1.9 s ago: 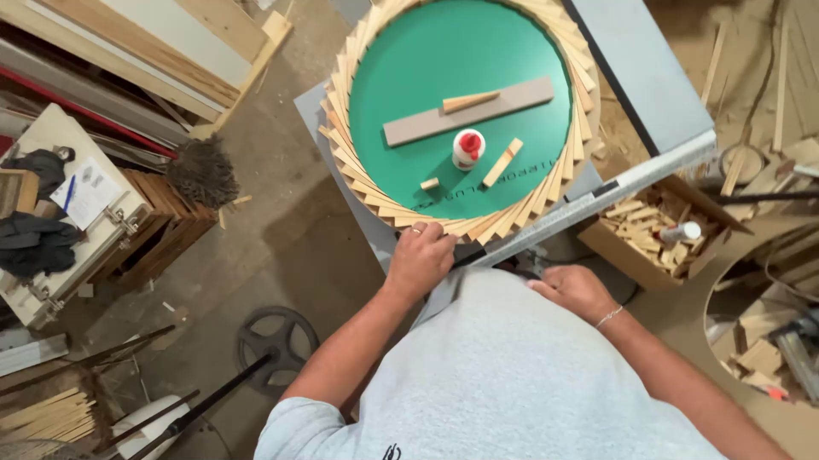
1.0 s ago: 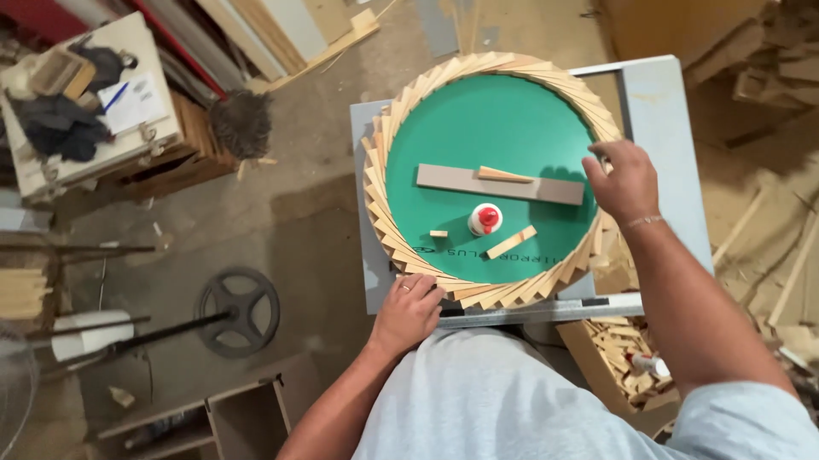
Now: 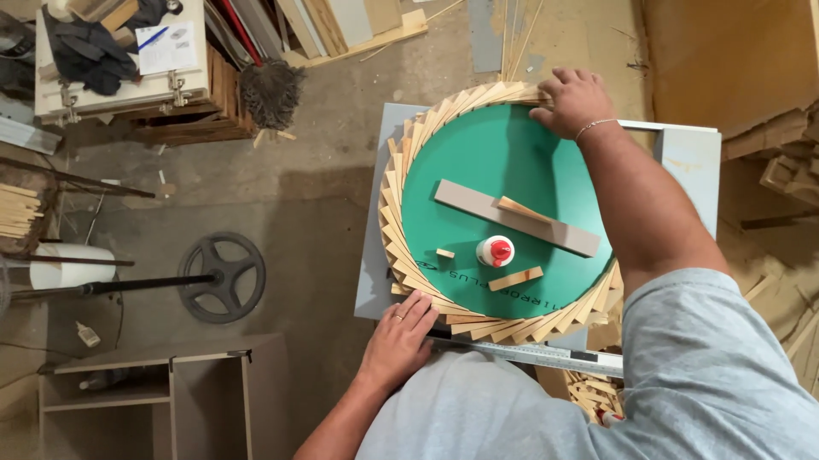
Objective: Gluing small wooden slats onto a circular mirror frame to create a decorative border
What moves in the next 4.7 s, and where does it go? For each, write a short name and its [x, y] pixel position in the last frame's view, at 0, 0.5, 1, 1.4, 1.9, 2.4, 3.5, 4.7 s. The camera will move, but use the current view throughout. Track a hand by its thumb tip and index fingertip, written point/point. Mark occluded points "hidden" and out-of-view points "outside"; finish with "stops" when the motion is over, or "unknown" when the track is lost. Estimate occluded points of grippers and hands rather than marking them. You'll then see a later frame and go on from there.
right hand: [531, 113]/[540, 90] [502, 115]/[500, 93] [476, 118]/[463, 97] [452, 126]/[445, 110] [428, 137]/[411, 129] [496, 121]/[515, 85] [643, 272]/[640, 255] [613, 183]/[631, 156]

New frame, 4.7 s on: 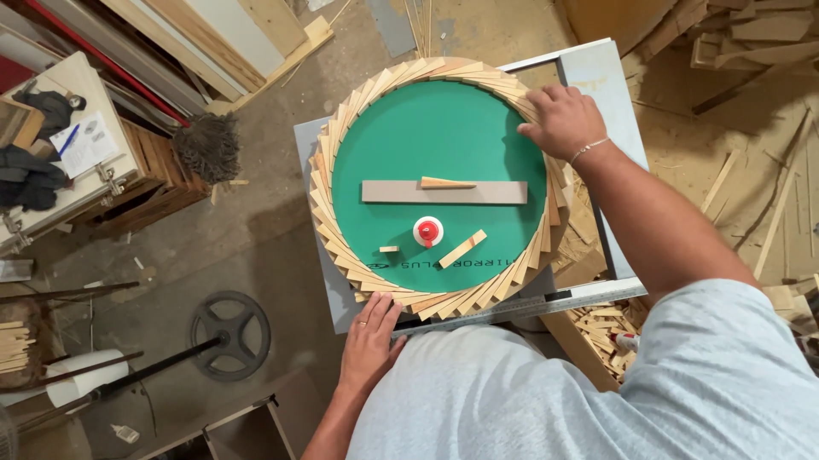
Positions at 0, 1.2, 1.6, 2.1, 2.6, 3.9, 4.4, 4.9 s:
left hand: [402, 337]/[400, 305] [403, 336]/[400, 305] [404, 335]/[400, 306] [404, 339]/[399, 305] [403, 338]/[398, 306] [318, 188]/[305, 147] [317, 196]/[311, 151] [320, 194]/[313, 150]
right hand: [519, 128]/[528, 96] [466, 98]/[480, 79] [472, 101]/[478, 76] [482, 107]/[472, 69] [542, 144]/[538, 128] [554, 285]/[554, 276] [512, 389]/[517, 384] [515, 435]/[525, 436]

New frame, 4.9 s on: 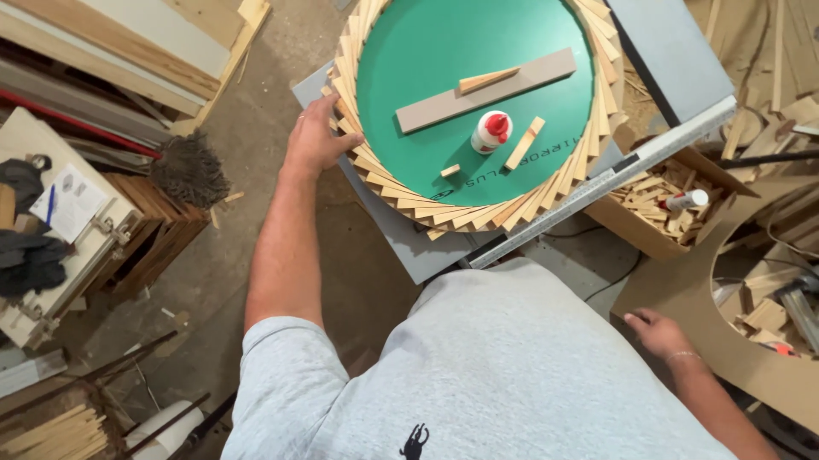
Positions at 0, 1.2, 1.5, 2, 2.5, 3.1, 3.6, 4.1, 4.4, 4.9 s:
left hand: [361, 139]/[336, 95] [324, 135]/[307, 99] [331, 153]/[342, 128] [340, 156]/[344, 130] [336, 169]/[340, 131] stops
right hand: [626, 315]/[632, 314] [498, 263]/[490, 250] [502, 263]/[496, 250] [494, 263]/[489, 250] [395, 231]/[395, 211] [370, 159]/[352, 160] [383, 173]/[375, 188] [412, 253]/[397, 209] [427, 267]/[417, 214] [457, 270]/[452, 222]

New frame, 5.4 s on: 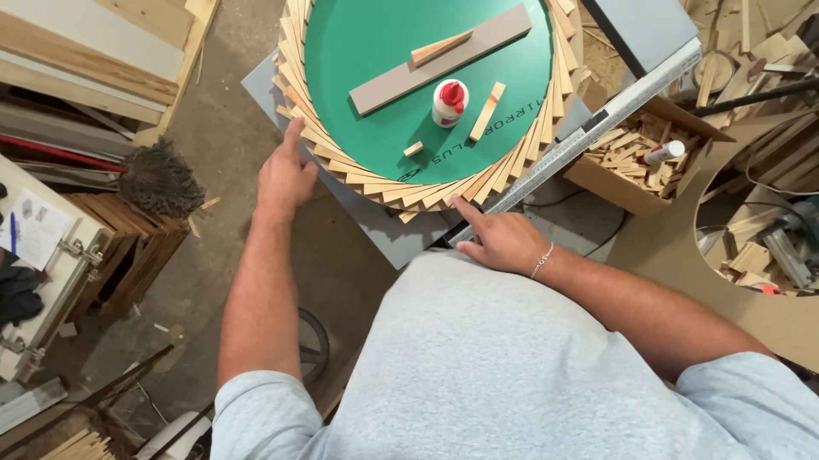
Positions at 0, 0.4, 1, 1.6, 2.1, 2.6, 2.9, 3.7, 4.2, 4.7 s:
right hand: [462, 248]/[455, 197] [477, 239]/[474, 191] [476, 246]/[476, 193] [486, 240]/[476, 190] [496, 229]/[494, 184] [516, 202]/[529, 158] [531, 182]/[544, 144] [557, 104]/[566, 91] [568, 84]/[567, 75] [568, 86]/[570, 75]

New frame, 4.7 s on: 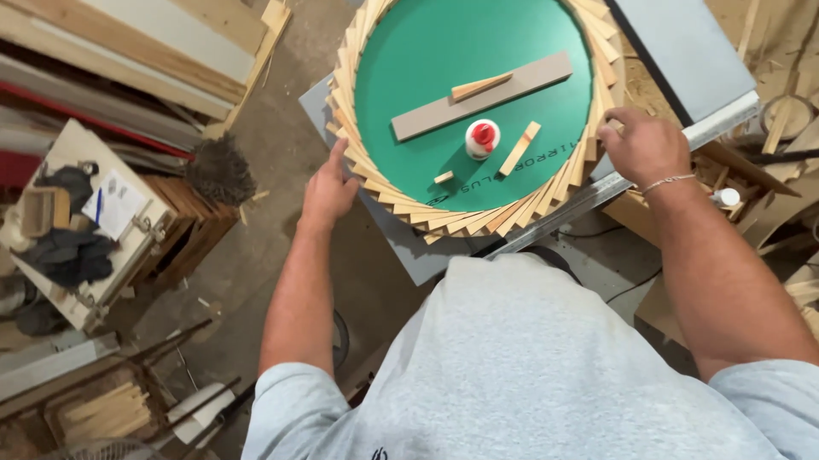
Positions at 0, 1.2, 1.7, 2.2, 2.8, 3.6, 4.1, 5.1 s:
left hand: [352, 183]/[345, 140] [339, 166]/[341, 138] [339, 168]/[340, 138] [340, 168]/[342, 139] [443, 228]/[446, 215] [488, 228]/[482, 213] [454, 219]/[447, 195] [372, 164]/[349, 132]

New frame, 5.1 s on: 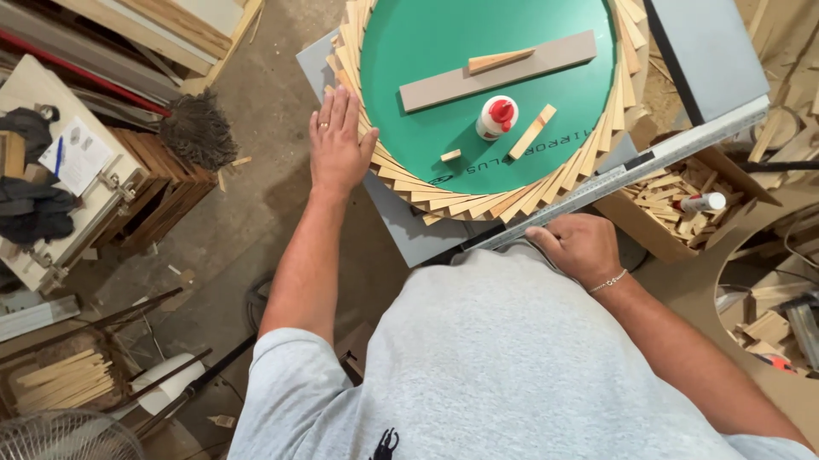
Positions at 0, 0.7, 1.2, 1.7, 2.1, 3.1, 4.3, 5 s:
left hand: [376, 133]/[354, 95] [438, 207]/[418, 171] [492, 228]/[485, 226] [517, 239]/[503, 224] [537, 240]/[517, 216] [530, 232]/[521, 215] stops
right hand: [531, 227]/[565, 246] [528, 230]/[526, 215] [551, 210]/[547, 189] [561, 187]/[557, 178] [567, 177]/[562, 165] [632, 156]/[617, 136] [593, 208]/[577, 184] [622, 156]/[620, 127]

